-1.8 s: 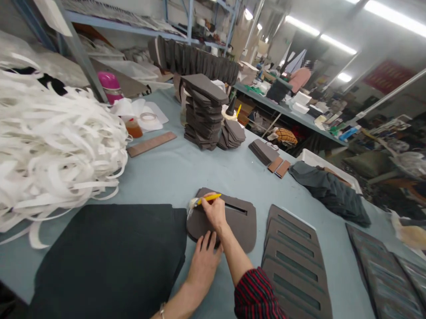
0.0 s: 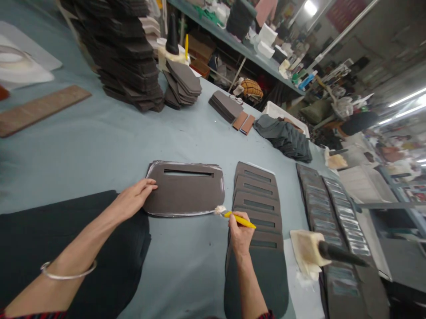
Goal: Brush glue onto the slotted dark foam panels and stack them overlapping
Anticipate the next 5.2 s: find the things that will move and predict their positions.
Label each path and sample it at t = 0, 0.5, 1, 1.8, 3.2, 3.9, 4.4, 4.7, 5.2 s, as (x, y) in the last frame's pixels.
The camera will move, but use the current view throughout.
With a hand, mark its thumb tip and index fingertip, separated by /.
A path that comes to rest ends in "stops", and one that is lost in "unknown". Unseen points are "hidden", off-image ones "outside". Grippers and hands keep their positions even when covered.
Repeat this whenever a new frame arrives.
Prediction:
yellow-handled glue brush: (235, 217) (209, 182) (223, 181) (236, 187) (300, 275) (308, 302) (307, 300) stops
slotted dark foam panel: (185, 190) (185, 190) (185, 190) (189, 188) (232, 269) (256, 287) (253, 285) (257, 285) (257, 284)
left hand: (153, 185)/(156, 183) (178, 198)/(180, 187) (181, 202)/(182, 189) (195, 201)/(199, 193) (247, 305)/(240, 268) (248, 303)/(236, 299) (238, 293)/(227, 284) (241, 298)/(234, 289) (241, 301)/(236, 288)
right hand: (233, 213)/(233, 214) (207, 181)/(207, 181) (218, 176)/(217, 178) (227, 184)/(226, 184) (292, 274)/(293, 270) (301, 297)/(299, 297) (300, 295)/(299, 294) stops

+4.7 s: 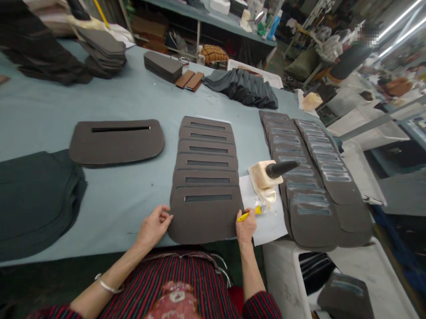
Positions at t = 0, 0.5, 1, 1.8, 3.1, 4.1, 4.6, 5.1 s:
yellow-handled glue brush: (251, 213) (251, 213) (250, 212) (251, 211) (250, 211) (250, 210) (242, 208) (237, 201)
left hand: (172, 215)/(169, 211) (170, 216)/(171, 210) (172, 216)/(170, 211) (173, 216)/(170, 211) (173, 216)/(170, 211) (174, 216)/(171, 210) (171, 209)/(170, 205) (194, 208)/(189, 190)
right hand: (242, 210)/(244, 211) (241, 210)/(244, 211) (242, 212)/(244, 211) (244, 212)/(244, 211) (243, 212)/(244, 211) (244, 212)/(244, 210) (240, 210)/(236, 205) (235, 206)/(229, 202)

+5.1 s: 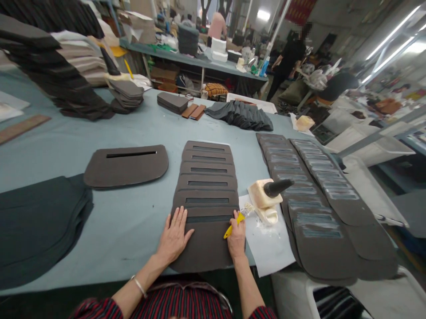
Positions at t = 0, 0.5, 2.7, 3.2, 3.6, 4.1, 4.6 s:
yellow-handled glue brush: (236, 222) (238, 223) (292, 242) (290, 240) (288, 241) (275, 239) (193, 222)
right hand: (235, 228)/(229, 223) (237, 229)/(231, 221) (292, 239)/(286, 237) (289, 244)/(285, 236) (284, 241)/(283, 234) (270, 236)/(270, 232) (195, 221)/(195, 221)

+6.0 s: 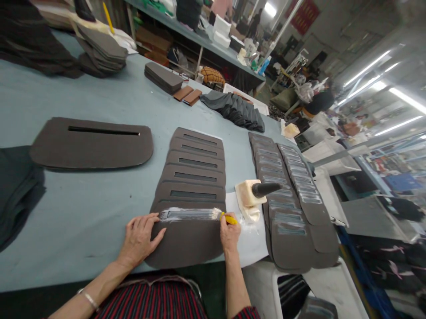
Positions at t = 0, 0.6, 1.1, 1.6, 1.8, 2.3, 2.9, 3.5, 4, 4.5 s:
yellow-handled glue brush: (225, 217) (200, 219) (198, 203) (202, 203) (179, 204) (224, 206) (187, 204) (224, 205) (208, 197) (217, 197)
left hand: (162, 228)/(159, 221) (161, 228)/(159, 221) (161, 222)/(166, 212) (163, 221)/(169, 210) (164, 221)/(169, 211) (166, 221)/(169, 210) (165, 221)/(168, 211) (165, 220)/(169, 210) (164, 213)/(167, 206) (160, 207)/(167, 200)
right hand: (223, 216)/(220, 218) (197, 218)/(196, 219) (195, 202)/(194, 202) (196, 200)/(195, 202) (187, 202)/(185, 203) (223, 203)/(222, 205) (193, 204)/(191, 205) (219, 205)/(218, 205) (208, 197)/(208, 199) (214, 195)/(213, 196)

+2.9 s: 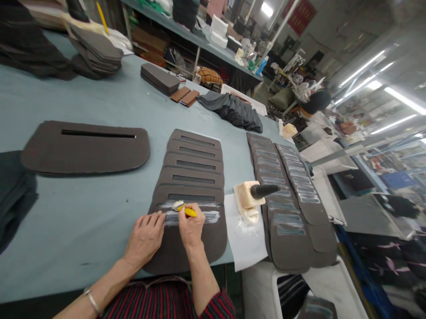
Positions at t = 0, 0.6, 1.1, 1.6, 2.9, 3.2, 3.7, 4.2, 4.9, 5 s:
yellow-handled glue brush: (185, 209) (223, 209) (206, 202) (216, 201) (192, 199) (178, 199) (219, 201) (176, 196) (204, 191) (190, 185)
left hand: (163, 227)/(166, 216) (163, 226)/(167, 216) (161, 219)/(165, 212) (158, 213)/(165, 206) (158, 213)/(165, 205) (158, 213)/(165, 205) (158, 213)/(164, 205) (161, 205)/(164, 196) stops
right hand: (192, 209)/(190, 210) (218, 209)/(217, 209) (207, 202)/(206, 203) (213, 198)/(212, 200) (192, 198)/(191, 199) (179, 199)/(176, 199) (218, 200)/(218, 201) (179, 196)/(179, 195) (205, 190)/(205, 191) (191, 184)/(191, 185)

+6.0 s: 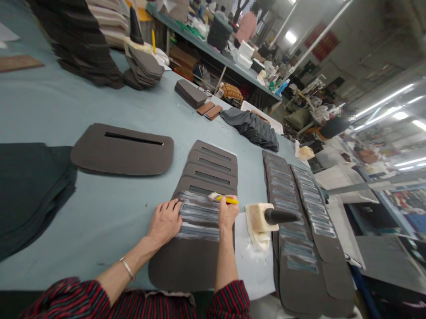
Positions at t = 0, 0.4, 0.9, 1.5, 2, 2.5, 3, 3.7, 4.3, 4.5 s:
yellow-handled glue brush: (223, 198) (238, 208) (244, 211) (199, 194) (198, 187) (215, 193) (237, 198) (215, 192) (194, 186) (194, 185)
left hand: (179, 214)/(183, 203) (180, 214)/(183, 203) (180, 215)/(184, 203) (178, 213)/(182, 202) (183, 198)/(185, 191) stops
right hand: (223, 198)/(222, 199) (237, 204)/(236, 207) (245, 208)/(242, 209) (201, 194)/(200, 195) (201, 186)/(201, 187) (225, 193)/(223, 194) (237, 197)/(235, 199) (216, 190)/(215, 191) (197, 184)/(195, 185) (198, 184)/(196, 185)

